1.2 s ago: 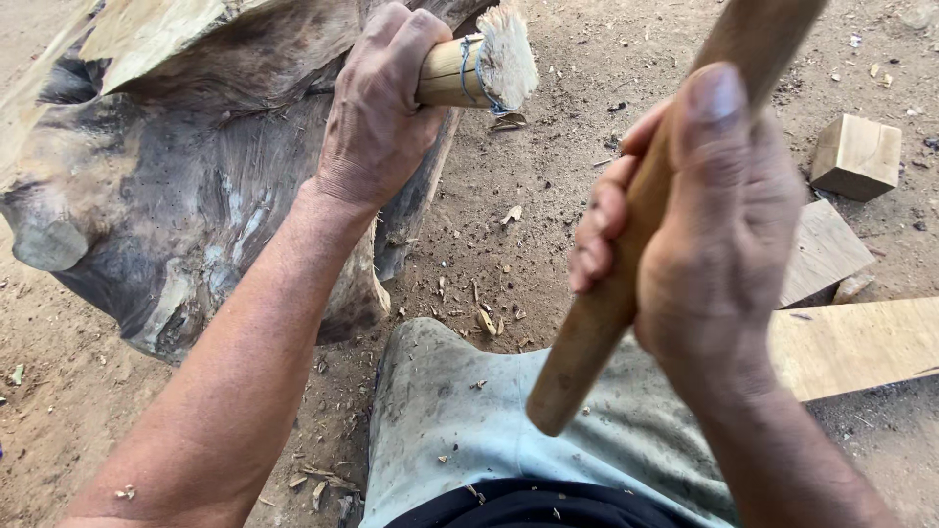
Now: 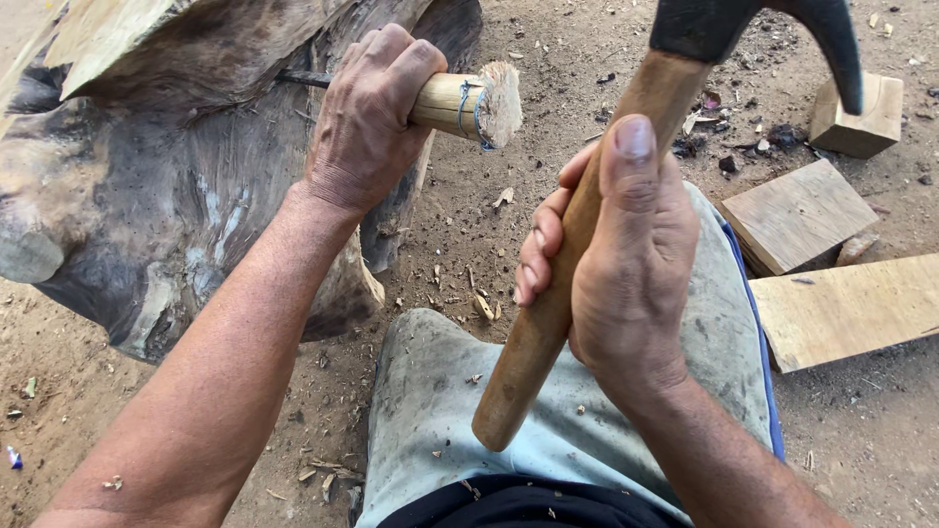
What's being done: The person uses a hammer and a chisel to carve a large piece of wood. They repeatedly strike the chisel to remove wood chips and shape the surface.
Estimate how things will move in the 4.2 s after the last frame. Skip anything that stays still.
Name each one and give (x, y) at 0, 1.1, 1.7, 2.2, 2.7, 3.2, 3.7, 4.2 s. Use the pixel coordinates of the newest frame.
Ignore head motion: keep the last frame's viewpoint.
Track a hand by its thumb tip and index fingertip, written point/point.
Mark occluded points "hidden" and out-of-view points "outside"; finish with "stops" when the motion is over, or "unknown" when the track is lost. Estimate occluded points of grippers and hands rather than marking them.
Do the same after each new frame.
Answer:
claw hammer with wooden handle: (638, 132) (661, 101) (707, 124) (628, 90) (587, 149) (483, 204) (542, 169) (575, 125)
chisel with frayed wooden handle: (423, 98) (446, 91) (393, 110) (376, 115) (364, 137) (343, 127) (343, 172) (334, 175)
left hand: (428, 96)/(428, 79) (499, 77)/(503, 51) (417, 106)/(404, 94) (408, 99)/(400, 94) (394, 126)/(380, 116) (383, 111)/(367, 110) (394, 160)/(376, 152) (386, 166)/(364, 147)
right hand: (639, 132)/(577, 178) (669, 92)/(607, 139) (714, 131)/(642, 165) (606, 127)/(563, 181) (541, 217)/(527, 242) (469, 232)/(471, 247) (508, 222)/(502, 239) (547, 178)/(548, 198)

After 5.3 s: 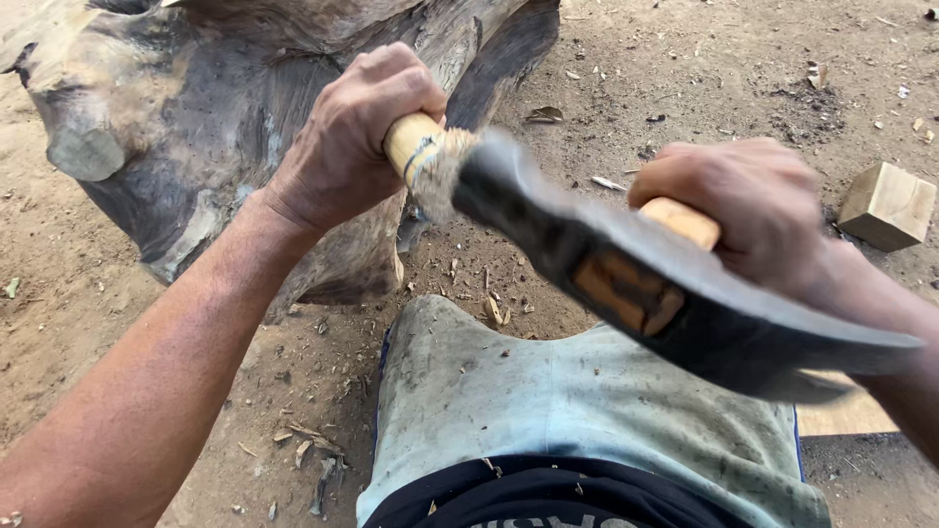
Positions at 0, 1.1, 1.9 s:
claw hammer with wooden handle: (675, 242) outside (765, 75)
chisel with frayed wooden handle: (405, 136) (340, 22) (430, 95)
left hand: (454, 129)/(433, 122) outside (461, 98)/(451, 76)
right hand: (586, 234)/(597, 188) (703, 7)/(694, 98) (723, 128)/(713, 167)

